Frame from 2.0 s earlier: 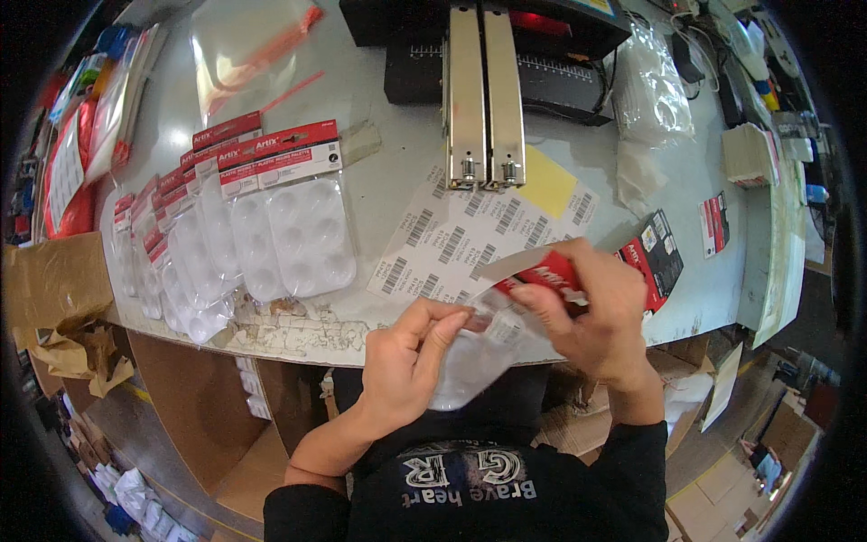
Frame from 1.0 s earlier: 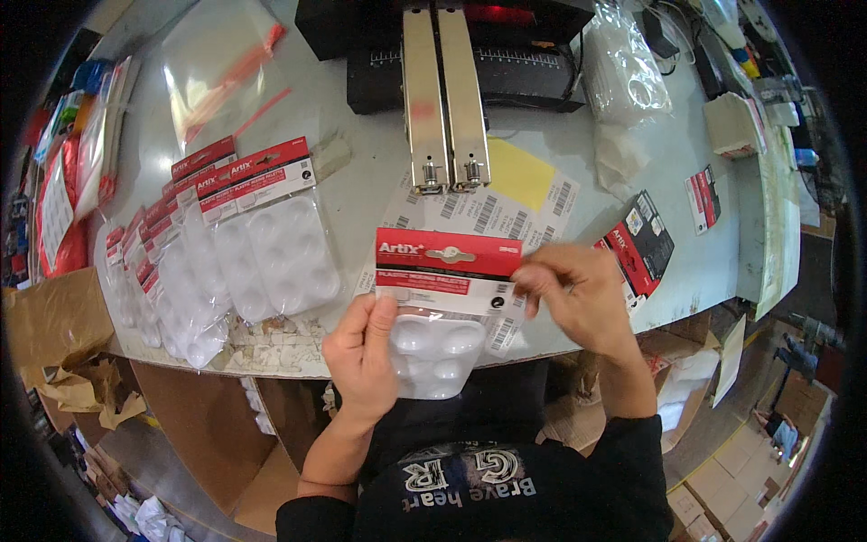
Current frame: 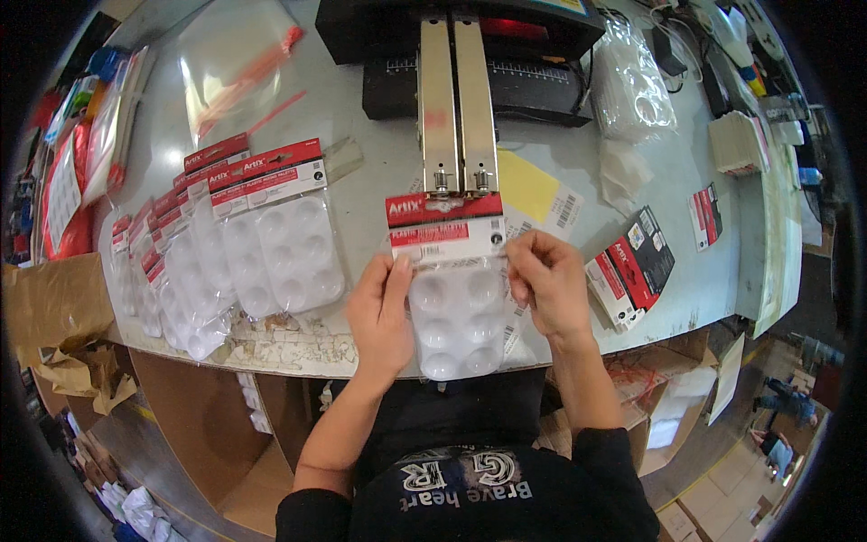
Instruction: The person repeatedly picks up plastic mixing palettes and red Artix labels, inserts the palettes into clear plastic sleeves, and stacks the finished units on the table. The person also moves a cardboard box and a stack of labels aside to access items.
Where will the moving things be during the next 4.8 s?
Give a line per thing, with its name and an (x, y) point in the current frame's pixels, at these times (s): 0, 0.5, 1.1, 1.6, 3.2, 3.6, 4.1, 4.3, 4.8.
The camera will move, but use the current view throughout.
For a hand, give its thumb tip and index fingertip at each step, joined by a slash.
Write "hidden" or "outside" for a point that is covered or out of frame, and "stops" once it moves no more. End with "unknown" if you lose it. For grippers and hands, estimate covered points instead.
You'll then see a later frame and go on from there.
bagged white palette: (457, 318) (448, 286) (260, 258) (264, 270) stops
red Artix header card: (446, 226) (437, 179) (239, 190) stops
bagged white palette: (631, 81) (631, 81) (631, 81) (655, 87) (462, 355) (460, 365) (464, 402) (461, 407) (438, 394)
red Artix header card: (630, 267) (630, 267) (630, 267) (630, 267) (630, 267) (629, 255) (664, 261) (509, 319) (464, 330)
left hand: (399, 259)/(407, 277) (392, 204)/(396, 230) (296, 243)/(267, 222) (650, 143)/(620, 106) (447, 338)/(393, 296) (425, 309)/(409, 305) (442, 340)/(458, 324) (446, 354)/(461, 340) (432, 348)/(435, 340)
right hand: (506, 252)/(501, 260) (505, 205)/(497, 218) (605, 291)/(655, 233) (584, 283)/(636, 230) (470, 364)/(494, 320) (605, 270)/(656, 222) (627, 275)/(644, 240) (506, 342)/(523, 293) (468, 335)/(511, 315)

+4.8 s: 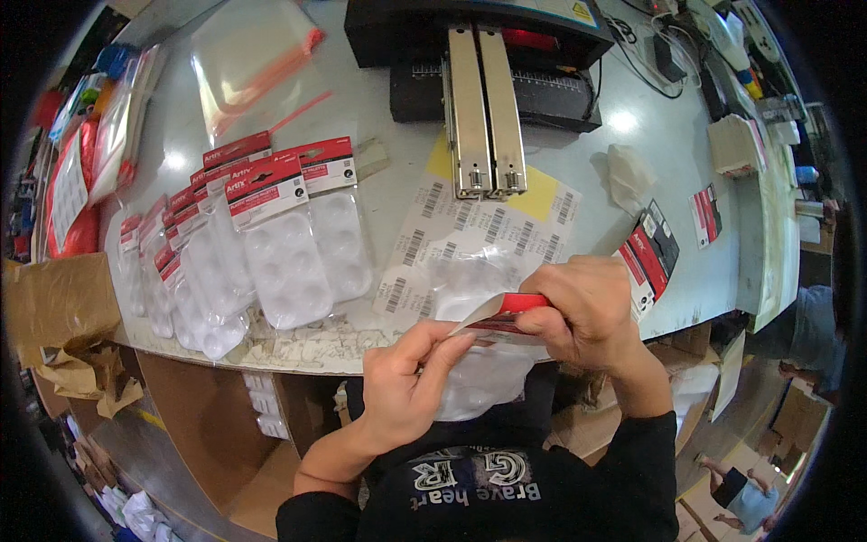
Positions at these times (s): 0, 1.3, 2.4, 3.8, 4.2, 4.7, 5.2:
bagged white palette: (289, 268) (289, 268) (289, 268) (289, 268) (289, 268) (289, 268) (255, 267)
red Artix header card: (266, 190) (266, 190) (266, 190) (266, 190) (266, 190) (266, 190) (236, 187)
bagged white palette: (480, 377) (475, 282) (372, 253) stops
red Artix header card: (504, 314) (461, 179) (350, 176) (350, 176) (350, 176) (350, 176) hidden
bagged white palette: (465, 295) (465, 295) (479, 360) (472, 371) (471, 319) (468, 287) (318, 262)
red Artix header card: (646, 257) (646, 257) (652, 262) (484, 276) (472, 219) (467, 181) (313, 174)
left hand: (463, 339)/(464, 331) (419, 208)/(425, 230) (450, 316)/(443, 318) (416, 292)/(429, 300) (413, 233)/(419, 256) (393, 208)/(401, 229) (356, 265)/(345, 214)
right hand: (501, 323)/(540, 304) (521, 210)/(519, 229) (618, 277)/(644, 233) (527, 305)/(523, 313) (520, 241)/(515, 251) (536, 220)/(532, 212) (614, 277)/(661, 211)

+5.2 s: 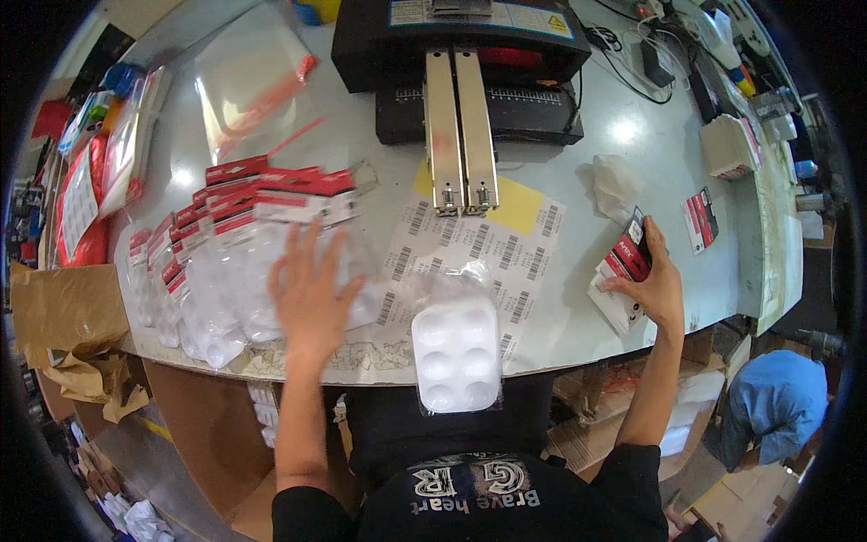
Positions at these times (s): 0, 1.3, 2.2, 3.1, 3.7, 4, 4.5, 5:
bagged white palette: (255, 282) (219, 291) stops
red Artix header card: (237, 207) (208, 224) stops
bagged white palette: (312, 278) (265, 277) stops
red Artix header card: (305, 196) (262, 199) stops
bagged white palette: (457, 352) (474, 380) (455, 362) (453, 293) (318, 280) stops
red Artix header card: (625, 266) (474, 308) (449, 260) (443, 199) (305, 206) stops
bagged white palette: hidden hidden hidden (458, 380) (457, 349) (473, 388) (478, 382) (459, 369)
red Artix header card: hidden (627, 269) (627, 269) (627, 269) (629, 268) (596, 303) (499, 317) (464, 290)
left hand: (350, 281)/(339, 232) (456, 341)/(455, 338) (401, 284)/(413, 305) (401, 225)/(415, 247) (423, 314)/(413, 311) (454, 345)/(460, 333) (463, 350)/(460, 348) (414, 327)/(419, 336)
right hand: (604, 287)/(651, 218) (472, 321)/(513, 302) (508, 285)/(508, 296) (507, 225)/(498, 231) (624, 280)/(650, 239) (575, 321)/(592, 275) (497, 330)/(517, 306) (539, 284)/(529, 294)

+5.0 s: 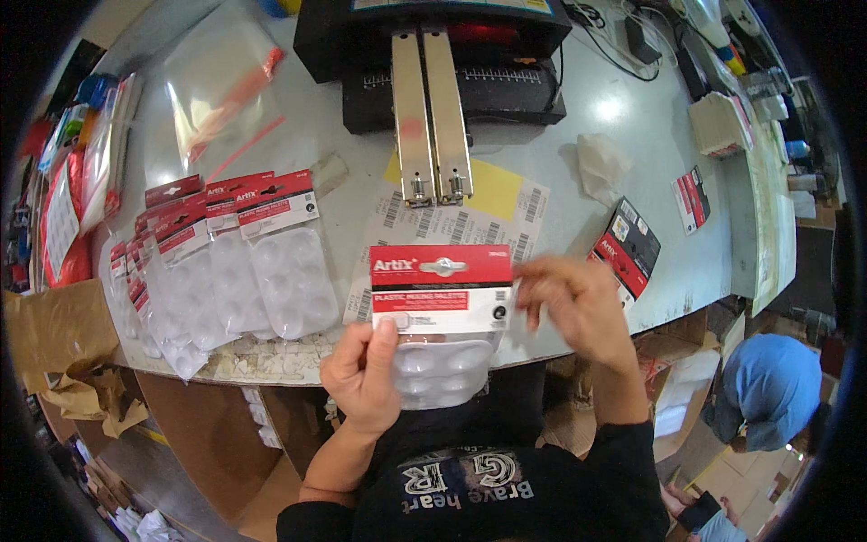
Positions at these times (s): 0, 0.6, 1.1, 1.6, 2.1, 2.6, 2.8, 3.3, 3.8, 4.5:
bagged white palette: (440, 370) (438, 336) (403, 297) (317, 277) stops
red Artix header card: (440, 287) (420, 240) (386, 196) (298, 200) stops
bagged white palette: (427, 312) (427, 312) (427, 312) (441, 349) (453, 384) (467, 385) (440, 369) (435, 335) (431, 284) (257, 278)
red Artix header card: (626, 248) (626, 248) (626, 248) (618, 252) (480, 310) (480, 312) (432, 277) (422, 234) (415, 187) (235, 204)
bagged white palette: hidden hidden hidden hidden (424, 309) (424, 309) (424, 309) (424, 309) (424, 309) (449, 343)
left hand: (392, 326)/(399, 335) (377, 264)/(389, 282) (332, 224)/(341, 231) (409, 299)/(396, 296) (440, 339)/(440, 335) (433, 339)/(432, 342) (383, 316)/(392, 322) (377, 262)/(393, 282) (372, 210)/(379, 237) (404, 310)/(390, 303)
right hand: (523, 275)/(513, 285) (487, 260)/(485, 273) (519, 236)/(524, 208) (601, 268)/(633, 211) (474, 330)/(490, 295) (478, 293)/(500, 281) (494, 290)/(494, 289) (484, 265)/(480, 276) (480, 212)/(474, 224) (597, 278)/(637, 211)

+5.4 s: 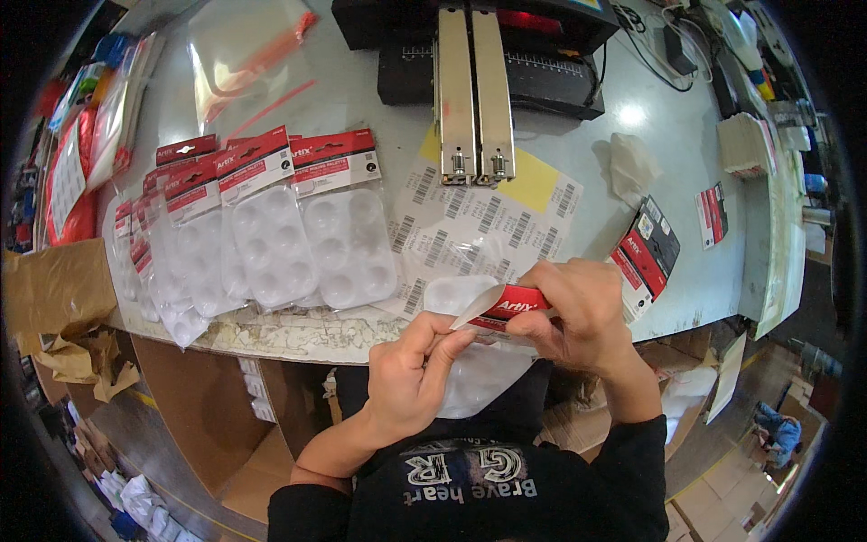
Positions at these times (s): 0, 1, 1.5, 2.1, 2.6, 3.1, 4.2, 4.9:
bagged white palette: (480, 375) (464, 313) (444, 277) (278, 252) stops
red Artix header card: (507, 306) (458, 217) (443, 174) (255, 168) stops
bagged white palette: (454, 295) (454, 295) (454, 295) (467, 333) (474, 365) (467, 357) (448, 303) (459, 269)
red Artix header card: (645, 253) (645, 253) (645, 253) (641, 253) (521, 292) (479, 267) (454, 208) (448, 165)
left hand: (462, 333)/(460, 328) (402, 240)/(409, 256) (369, 192)/(377, 206) (439, 290)/(426, 280) (459, 321)/(460, 317) (422, 296)/(428, 299) (407, 216)/(416, 235) (403, 186)/(405, 214)
right hand: (494, 319)/(537, 301) (513, 246)/(512, 257) (540, 207)/(539, 201) (621, 269)/(655, 224) (499, 312)/(516, 276) (524, 290)/(527, 278) (511, 223)/(511, 236) (509, 195)/(505, 204)

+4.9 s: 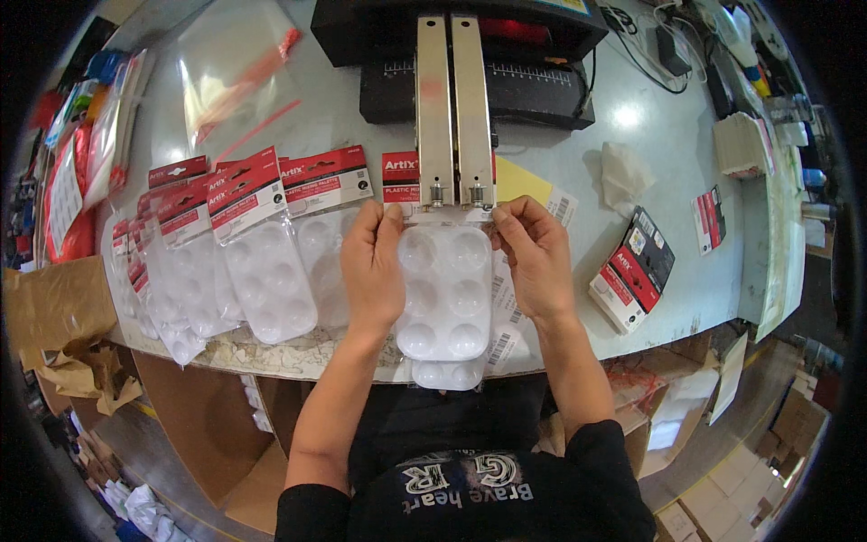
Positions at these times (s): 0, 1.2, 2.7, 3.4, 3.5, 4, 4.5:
bagged white palette: (444, 291) (355, 228) (355, 228) (355, 228) (355, 228) (355, 228) (341, 229)
red Artix header card: (433, 184) (331, 152) (331, 152) (331, 152) (331, 152) (331, 152) (324, 147)
bagged white palette: (448, 374) (488, 354) (442, 354) (446, 285) (445, 284) (285, 273) (304, 260)
red Artix header card: (633, 268) (593, 298) (447, 266) (436, 184) (437, 185) (254, 192) (279, 189)
left hand: (389, 207)/(392, 234) (444, 322)/(437, 307) (389, 297)/(408, 299) (386, 207)/(399, 229) (388, 211)/(399, 231) (225, 230)/(220, 230) (301, 239)/(207, 226)
right hand: (496, 212)/(493, 221) (563, 323)/(585, 266) (510, 303)/(503, 304) (499, 209)/(494, 221) (497, 208)/(490, 219) (601, 292)/(657, 234) (364, 212)/(402, 194)

